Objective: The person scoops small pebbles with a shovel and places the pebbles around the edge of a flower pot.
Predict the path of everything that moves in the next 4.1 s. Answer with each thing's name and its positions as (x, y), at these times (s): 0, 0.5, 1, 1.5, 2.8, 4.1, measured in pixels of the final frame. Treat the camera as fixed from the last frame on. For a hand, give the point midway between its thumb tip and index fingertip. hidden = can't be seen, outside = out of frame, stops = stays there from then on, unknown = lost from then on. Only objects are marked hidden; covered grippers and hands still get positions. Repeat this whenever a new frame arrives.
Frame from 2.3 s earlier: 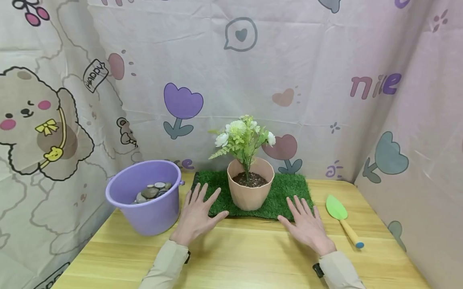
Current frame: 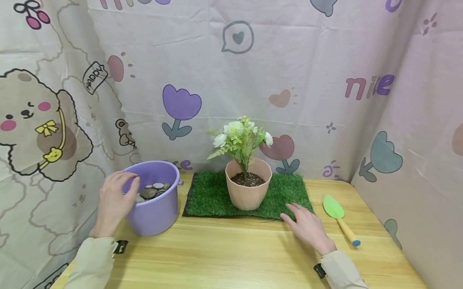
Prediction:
purple plastic bucket: (148, 198) (148, 198) (148, 198) (146, 199) (152, 212) (181, 219)
left hand: (130, 180) (120, 180) (106, 173) (111, 175) (118, 187) (154, 186)
right hand: (281, 210) (280, 210) (281, 209) (282, 211) (289, 215) (317, 223)

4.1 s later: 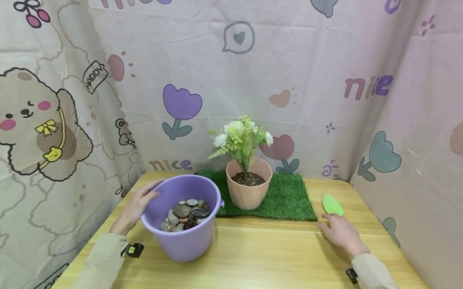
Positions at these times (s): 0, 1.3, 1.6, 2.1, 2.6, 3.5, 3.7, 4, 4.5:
purple plastic bucket: (183, 218) (211, 222) (221, 224) (233, 225) (242, 227) (249, 227) stops
green shovel with yellow handle: (336, 211) (339, 217) (337, 215) (325, 205) (306, 198) (277, 207) (273, 207) (268, 211) (262, 224)
left hand: (155, 186) (182, 191) (190, 192) (202, 193) (209, 193) (216, 194) stops
right hand: (317, 222) (342, 226) (339, 223) (327, 214) (311, 205) (281, 212) (278, 215) (274, 218) (268, 226)

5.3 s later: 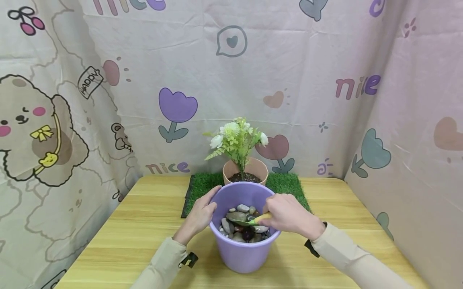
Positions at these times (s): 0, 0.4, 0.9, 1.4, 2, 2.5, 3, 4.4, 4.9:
green shovel with yellow handle: (255, 221) (253, 218) (251, 215) (253, 210) (259, 202) (262, 201) (267, 194) (268, 171) (268, 173)
large gray-brown pebble: (236, 217) (237, 216) (235, 215) (234, 209) (237, 198) (239, 194) (244, 188) (256, 175) (256, 175)
right hand: (261, 225) (257, 222) (255, 219) (255, 213) (264, 205) (267, 204) (272, 199) (270, 174) (271, 176)

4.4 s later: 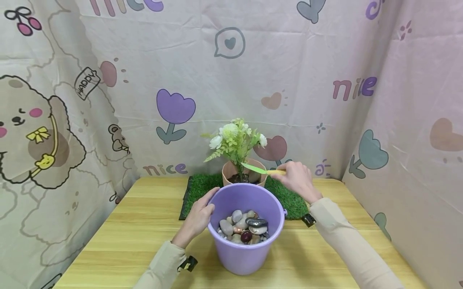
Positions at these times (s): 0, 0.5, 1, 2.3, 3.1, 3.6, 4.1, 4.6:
green shovel with yellow handle: (267, 172) (266, 174) (265, 181) (268, 222) (264, 210) (262, 205) (263, 203) (262, 200)
oblong black pebble: (257, 222) (257, 222) (257, 222) (257, 222) (253, 207) (244, 200) (243, 198) (240, 194)
right hand: (269, 175) (270, 177) (269, 186) (271, 224) (268, 214) (264, 210) (265, 208) (265, 205)

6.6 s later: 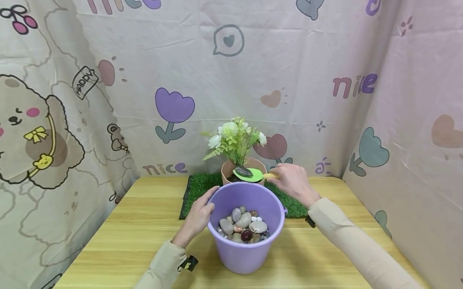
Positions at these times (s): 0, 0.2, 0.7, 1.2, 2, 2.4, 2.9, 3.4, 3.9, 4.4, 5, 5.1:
green shovel with yellow handle: (263, 176) (260, 176) (255, 178) (251, 178) (257, 177) (261, 175) (261, 174) (258, 184) (259, 191) (259, 201) (259, 214) (259, 215)
oblong black pebble: (244, 172) (242, 173) (238, 178) (234, 179) hidden hidden hidden hidden hidden hidden hidden hidden
right hand: (264, 179) (261, 179) (256, 181) (254, 179) (256, 179) (261, 177) (261, 176) (259, 187) (262, 195) (261, 206) (261, 216) (260, 217)

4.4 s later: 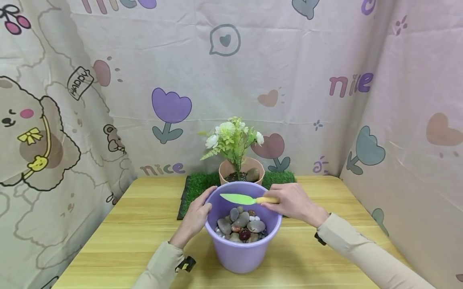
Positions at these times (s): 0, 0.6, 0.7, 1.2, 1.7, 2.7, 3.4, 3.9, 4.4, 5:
green shovel with yellow handle: (256, 201) (256, 214) (256, 215) (254, 215) (255, 213) (253, 203) (253, 199) (253, 198) (254, 198) (258, 195)
small pale gray and tan pebbles: (235, 214) (235, 214) (235, 214) (235, 214) (235, 214) (230, 205) (227, 198) (226, 196) (227, 196) (231, 194)
right hand: (258, 205) (259, 216) (258, 217) (255, 217) (258, 216) (252, 206) (255, 202) (255, 200) (257, 199) (261, 198)

